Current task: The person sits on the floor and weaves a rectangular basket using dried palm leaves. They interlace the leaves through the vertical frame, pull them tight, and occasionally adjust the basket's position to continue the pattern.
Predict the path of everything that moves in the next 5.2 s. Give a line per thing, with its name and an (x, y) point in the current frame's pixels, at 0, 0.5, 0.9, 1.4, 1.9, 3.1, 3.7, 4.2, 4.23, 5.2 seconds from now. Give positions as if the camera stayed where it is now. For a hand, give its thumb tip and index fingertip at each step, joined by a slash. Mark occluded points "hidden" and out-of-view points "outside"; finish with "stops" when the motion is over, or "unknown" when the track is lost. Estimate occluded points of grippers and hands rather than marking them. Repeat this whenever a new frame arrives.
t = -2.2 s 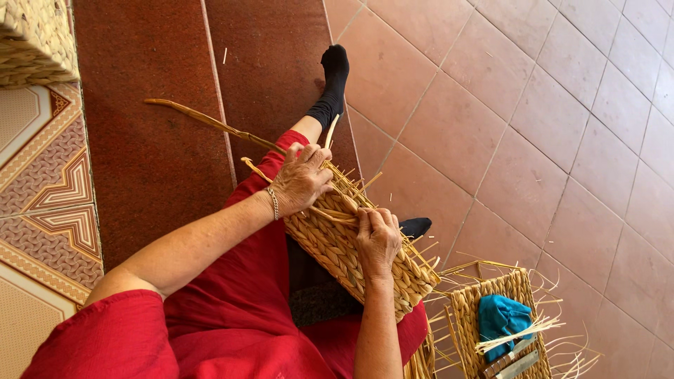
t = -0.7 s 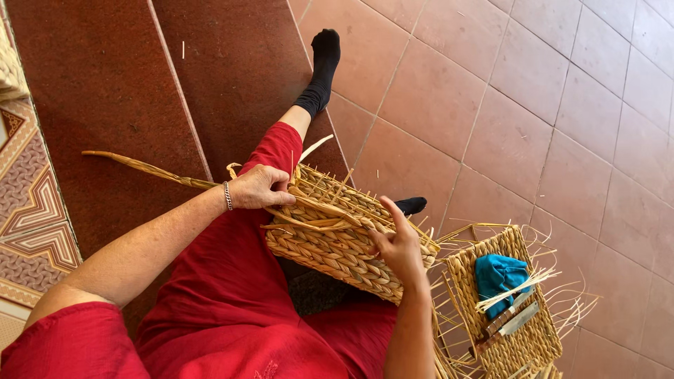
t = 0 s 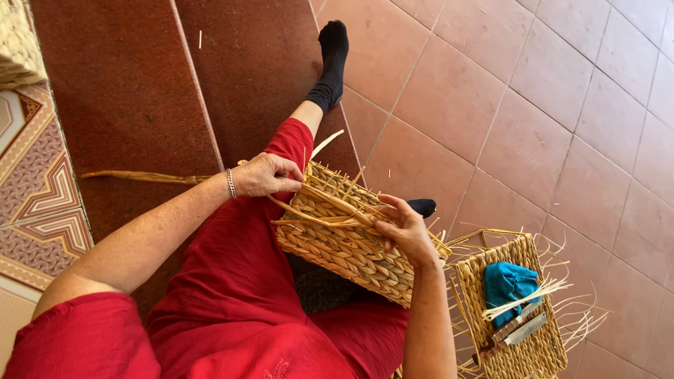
long brownish dried leaf strand: (211, 180) (229, 159) (227, 166) (222, 165) (218, 177) (214, 201) (213, 212) (238, 148) (239, 149) (241, 163)
short curled dried leaf strand: (290, 210) (293, 206) (287, 205) (286, 170) (316, 139) (282, 189) (285, 171) (283, 150) (283, 150) (274, 206)
left hand: (298, 188)/(299, 182) (292, 180)/(289, 170) (301, 217)/(307, 210) (314, 188)/(309, 184) (336, 196)/(333, 193) (318, 194)/(306, 195) (289, 172)/(293, 169) (320, 192)/(325, 184) (321, 195)/(327, 188) (312, 166)/(307, 150)
right hand: (376, 220)/(379, 203) (374, 209)/(384, 197) (357, 204)/(362, 200) (348, 212)/(350, 200) (356, 206)/(356, 201) (352, 193)/(354, 197) (345, 187)/(344, 186) (344, 195)/(343, 187) (346, 195)/(345, 188) (337, 190)/(337, 190)

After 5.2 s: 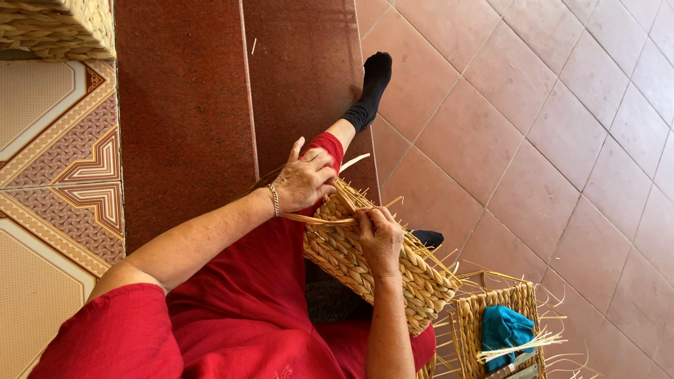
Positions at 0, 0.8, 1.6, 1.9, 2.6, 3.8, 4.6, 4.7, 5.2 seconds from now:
long brownish dried leaf strand: (279, 172) (239, 194) (245, 189) (243, 194) (214, 203) (232, 186) stops
short curled dried leaf strand: (300, 218) (298, 198) (333, 202) (295, 166) (292, 210) (283, 169) stops
long golden dried leaf strand: hidden hidden hidden hidden hidden (395, 270) (344, 269) (357, 273) (398, 251)
left hand: (340, 186)/(337, 169) (319, 215)/(319, 213) (356, 200)/(360, 196) (346, 210)/(351, 202) (322, 202)/(319, 199) (396, 245)/(402, 231) (411, 206)/(415, 212) (435, 205)/(433, 223) (446, 236)/(434, 255)
right hand: (360, 213)/(359, 212) (356, 217)/(354, 206) (361, 209)/(363, 203) (352, 208)/(351, 202) (445, 305)/(451, 302) (389, 297)/(396, 281) (430, 206)/(418, 191) (460, 190)/(435, 186) (575, 183)/(559, 182)

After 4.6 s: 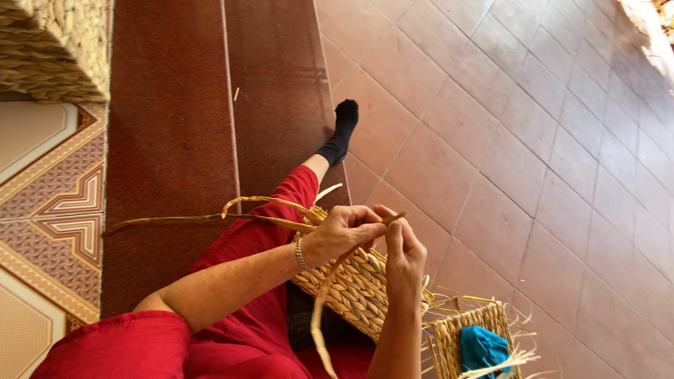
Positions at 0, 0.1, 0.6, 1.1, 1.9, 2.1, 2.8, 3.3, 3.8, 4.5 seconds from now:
long golden dried leaf strand: (324, 284) (336, 289) (372, 271) (422, 264) (439, 317) (428, 298) (181, 185) (173, 187) (180, 171) (173, 180)
left hand: (379, 224)/(383, 231) (399, 223)/(400, 239) (411, 250)/(403, 268) (394, 271)/(386, 288) (278, 310)/(263, 327) (258, 280)/(251, 293) (313, 217)/(315, 203) (327, 215)/(323, 211) (332, 230)/(328, 227) (279, 240)/(277, 228)
right hand: (394, 221)/(384, 210) (418, 208)/(398, 206) (510, 203)/(498, 202) (602, 228)/(592, 225) unknown

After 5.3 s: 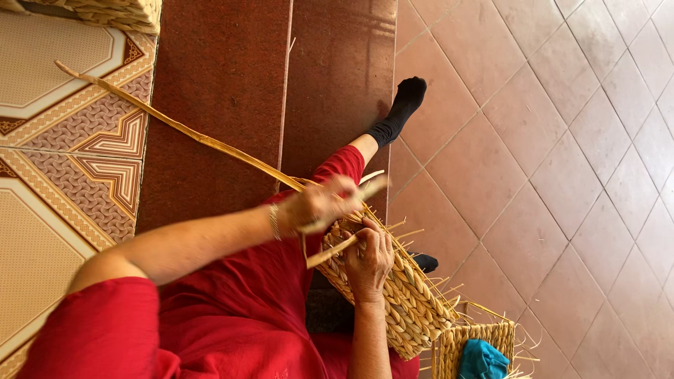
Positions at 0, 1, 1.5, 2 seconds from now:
long brownish dried leaf strand: (307, 244) (340, 214) (392, 248) (321, 171)
short curled dried leaf strand: (305, 182) (316, 209) (321, 222) (308, 212)
long golden dried leaf strand: (213, 143) (170, 227) (177, 216) (181, 226)
left hand: (345, 201)/(361, 197) (377, 215)/(373, 222) (363, 193)/(360, 194) (277, 102)/(271, 110)
right hand: (352, 235)/(361, 234) (346, 232)/(358, 233) (367, 243)/(373, 235) (367, 228)/(373, 221)

